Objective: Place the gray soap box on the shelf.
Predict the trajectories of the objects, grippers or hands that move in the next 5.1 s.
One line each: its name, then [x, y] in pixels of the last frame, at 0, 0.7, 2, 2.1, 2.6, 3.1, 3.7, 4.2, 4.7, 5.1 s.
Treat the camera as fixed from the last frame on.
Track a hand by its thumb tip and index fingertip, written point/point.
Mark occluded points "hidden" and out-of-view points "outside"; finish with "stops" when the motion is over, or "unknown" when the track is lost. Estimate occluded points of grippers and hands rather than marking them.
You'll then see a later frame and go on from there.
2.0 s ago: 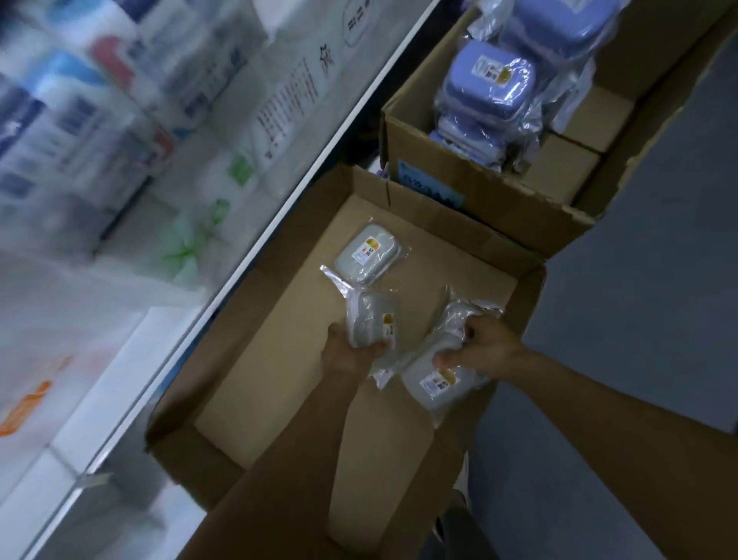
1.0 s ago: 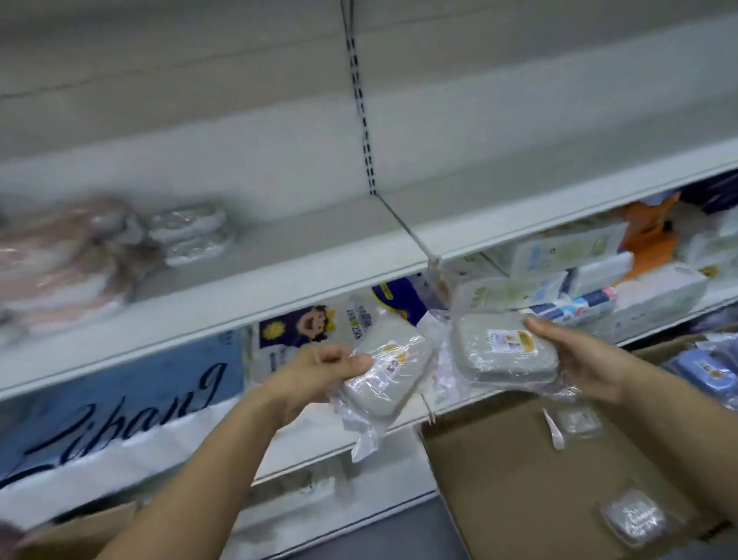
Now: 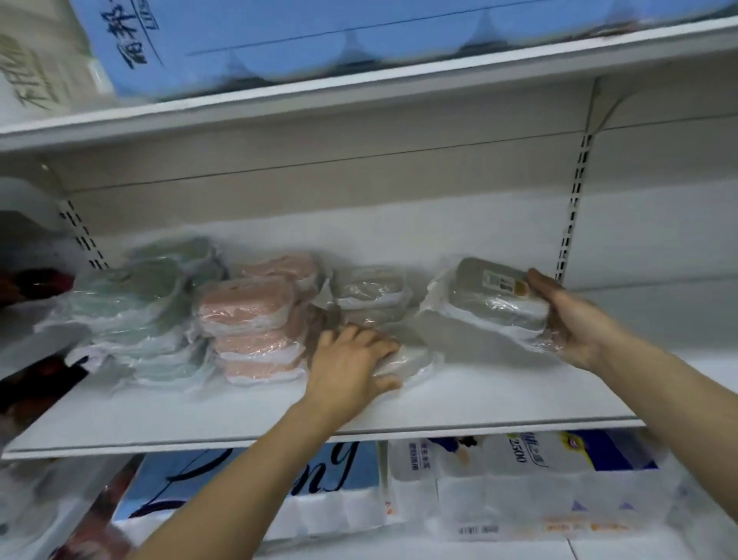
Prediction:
gray soap box in plastic wrap: [395, 358] [371, 362] stops
gray soap box in plastic wrap: [498, 298] [365, 324] hidden hidden hidden hidden hidden hidden [365, 331] [365, 331]
gray soap box in plastic wrap: outside outside outside outside outside outside outside outside outside [430, 240]
gray soap box in plastic wrap: outside outside outside outside outside outside outside outside outside [602, 299]
left hand: [402, 374]/[400, 336] [351, 370]/[363, 335] outside outside outside outside outside outside outside/[717, 345] [428, 285]/[404, 232]
right hand: [524, 273]/[512, 286] [381, 284]/[406, 308] outside outside outside outside outside outside outside [619, 322]/[598, 258]

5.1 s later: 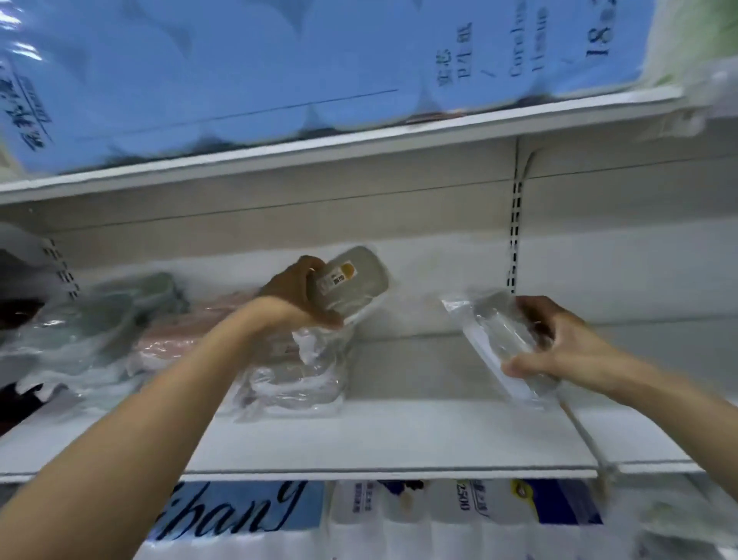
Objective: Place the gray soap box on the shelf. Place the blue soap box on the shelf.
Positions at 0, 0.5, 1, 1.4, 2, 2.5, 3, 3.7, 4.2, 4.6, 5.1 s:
gray soap box in plastic wrap: [348, 283] [319, 298] stops
gray soap box in plastic wrap: [511, 344] [434, 313] [284, 336] [283, 335] hidden hidden hidden hidden hidden hidden hidden
left hand: [342, 326]/[328, 274] [303, 309]/[304, 292] [249, 330]/[230, 347] [256, 353]/[257, 323] [651, 504]/[586, 399] outside outside outside outside outside outside
right hand: [506, 369]/[503, 304] [420, 341]/[430, 278] [273, 355]/[263, 314] [282, 348]/[281, 311] outside outside outside unknown

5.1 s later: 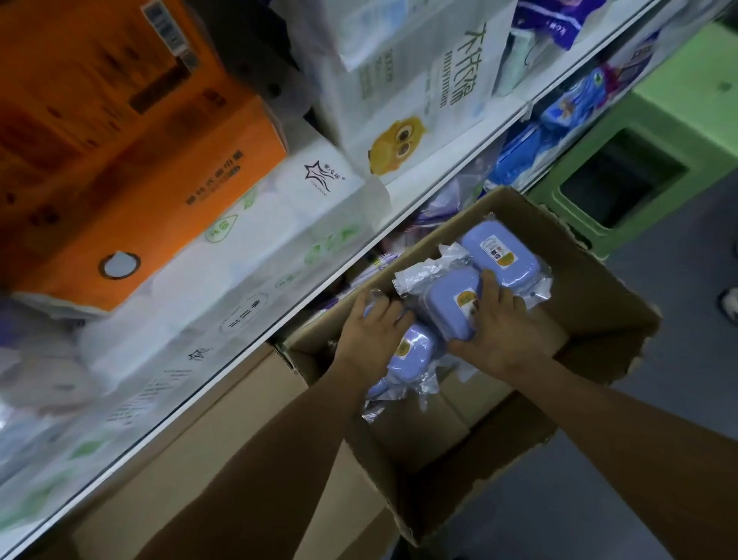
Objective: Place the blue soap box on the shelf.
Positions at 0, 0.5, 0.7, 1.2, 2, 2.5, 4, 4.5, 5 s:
blue soap box in plastic wrap: [404, 346] [327, 378] [248, 459] hidden hidden hidden hidden hidden hidden
blue soap box in plastic wrap: [454, 303] [441, 312] [407, 409] hidden hidden hidden hidden hidden hidden
left hand: [382, 358]/[402, 314] [334, 439]/[279, 369] outside/[158, 461] unknown
right hand: [442, 343]/[490, 265] [428, 396]/[487, 268] outside/[465, 363] unknown

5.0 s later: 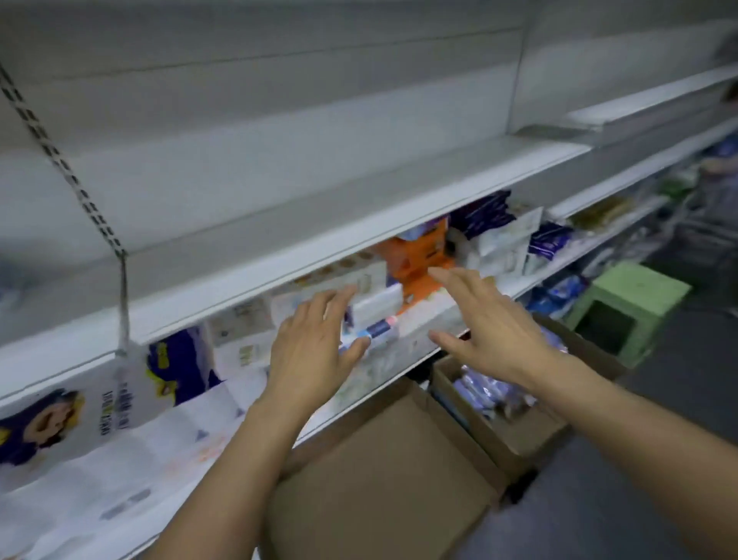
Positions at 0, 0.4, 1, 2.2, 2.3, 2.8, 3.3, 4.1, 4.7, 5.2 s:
blue soap box in plastic wrap: [527, 358] [527, 358] [527, 358] [513, 346] [511, 341] [462, 358] [297, 325] outside outside outside
blue soap box in plastic wrap: hidden [542, 337] [542, 337] [549, 326] [550, 328] [517, 338] [368, 303] outside outside outside
left hand: [367, 337]/[352, 287] [522, 378]/[514, 333] [520, 340]/[512, 330] [520, 367]/[491, 337] [520, 364]/[489, 335] [472, 387]/[432, 346] [329, 354]/[275, 331] outside outside outside
right hand: [430, 328]/[432, 266] [615, 356]/[618, 312] [557, 339]/[561, 324] [545, 331]/[562, 317] [546, 333]/[564, 316] [520, 344]/[532, 294] [374, 280]/[358, 289] outside outside/[6, 323] outside

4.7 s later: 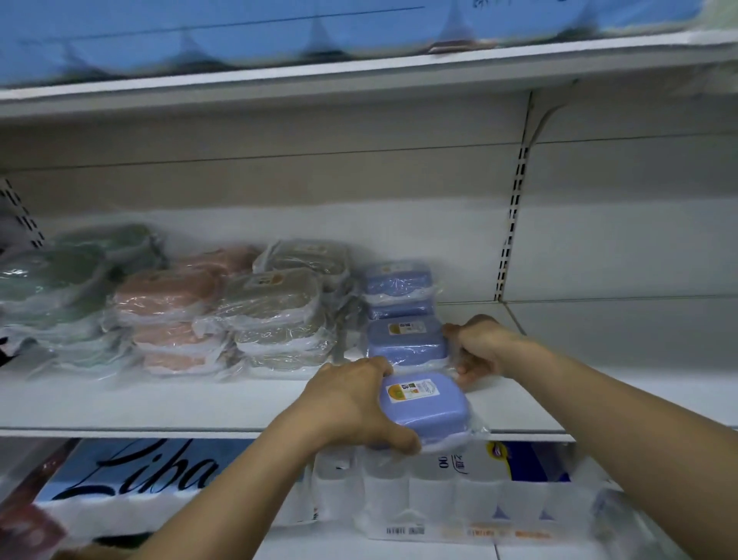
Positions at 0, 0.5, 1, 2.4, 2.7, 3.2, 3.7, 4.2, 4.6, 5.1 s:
blue soap box in plastic wrap: [423, 406] [422, 320] [406, 314] stops
left hand: [418, 442]/[397, 373] [417, 348]/[414, 287] [427, 351]/[421, 281] outside outside outside outside outside outside outside
right hand: [444, 329]/[451, 344] [442, 346]/[437, 295] [461, 335]/[459, 290] outside outside outside outside outside outside outside

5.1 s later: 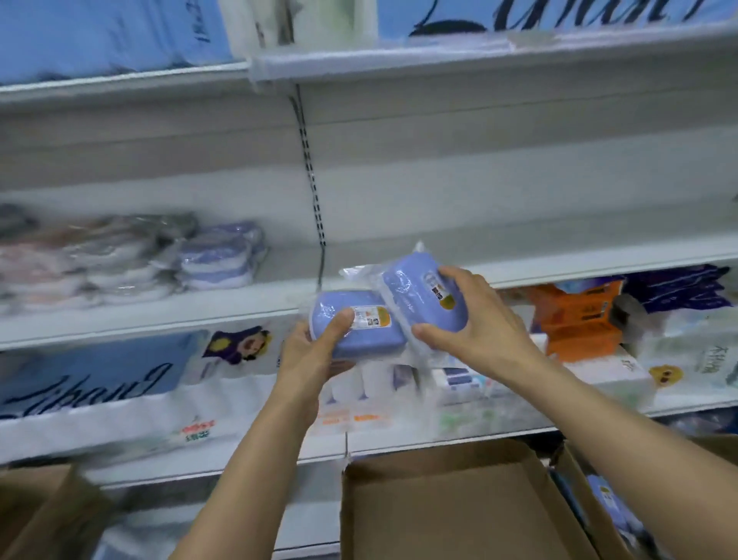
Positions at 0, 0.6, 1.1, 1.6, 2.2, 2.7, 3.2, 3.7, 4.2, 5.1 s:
blue soap box in plastic wrap: [357, 324] [162, 249] [145, 228] [170, 168] [184, 220] [169, 216] hidden hidden hidden hidden
blue soap box in plastic wrap: [424, 294] [216, 190] [201, 206] [203, 205] [204, 204] [204, 204] hidden hidden hidden hidden
left hand: [353, 313]/[348, 313] [157, 241]/[174, 256] [141, 220]/[165, 239] [81, 139]/[95, 157] [192, 250]/[195, 216] [224, 248]/[216, 215] [512, 402]/[504, 348] [703, 521]/[683, 454] [678, 470]/[661, 463] [620, 467]/[618, 471]
right hand: [415, 327]/[436, 271] [222, 213]/[233, 184] [207, 204]/[208, 186] [210, 153]/[212, 165] [224, 214]/[243, 229] [257, 234]/[266, 219] [595, 422]/[608, 373] outside outside [711, 511]/[733, 484]

